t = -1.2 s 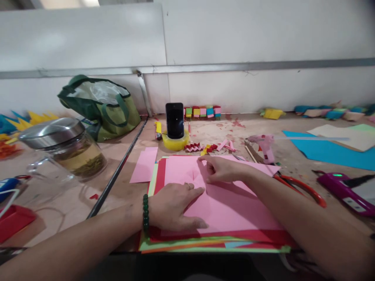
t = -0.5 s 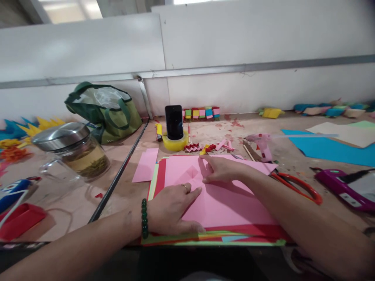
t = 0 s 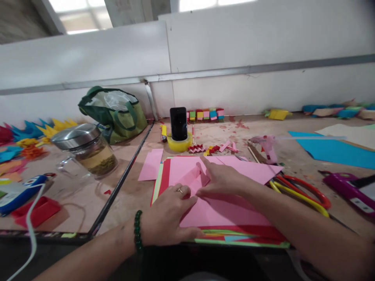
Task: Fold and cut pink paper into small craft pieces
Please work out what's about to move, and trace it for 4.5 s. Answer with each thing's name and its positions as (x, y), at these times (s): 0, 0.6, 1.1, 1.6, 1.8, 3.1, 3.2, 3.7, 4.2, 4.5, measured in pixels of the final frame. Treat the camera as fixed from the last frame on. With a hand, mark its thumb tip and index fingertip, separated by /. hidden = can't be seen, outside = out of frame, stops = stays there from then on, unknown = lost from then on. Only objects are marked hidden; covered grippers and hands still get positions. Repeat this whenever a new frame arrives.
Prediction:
small folded pink paper: (194, 179) (192, 182) (192, 175) (190, 166) (189, 165) (192, 180) (192, 180) (197, 184) (198, 187) (196, 182)
left hand: (206, 236)/(199, 204) (205, 251)/(198, 200) (187, 200)/(180, 179) (182, 171)/(187, 167) (178, 165)/(184, 156) (189, 174)/(189, 185) (189, 176)/(189, 185) (189, 177)/(188, 188) (191, 175)/(184, 188) (189, 171)/(182, 181)
right hand: (200, 193)/(200, 155) (213, 174)/(205, 164) (200, 174)/(202, 172) (202, 168)/(198, 167) (204, 168)/(199, 168) (192, 174)/(196, 180) (192, 176)/(196, 180) (191, 178)/(197, 182) (189, 177)/(197, 182) (192, 178)/(203, 181)

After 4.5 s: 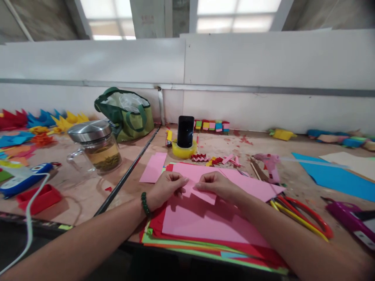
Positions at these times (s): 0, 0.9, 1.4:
small folded pink paper: (198, 191) (192, 179) (194, 187)
right hand: (194, 187)/(205, 191) (199, 176)/(201, 181) (199, 181)/(206, 187)

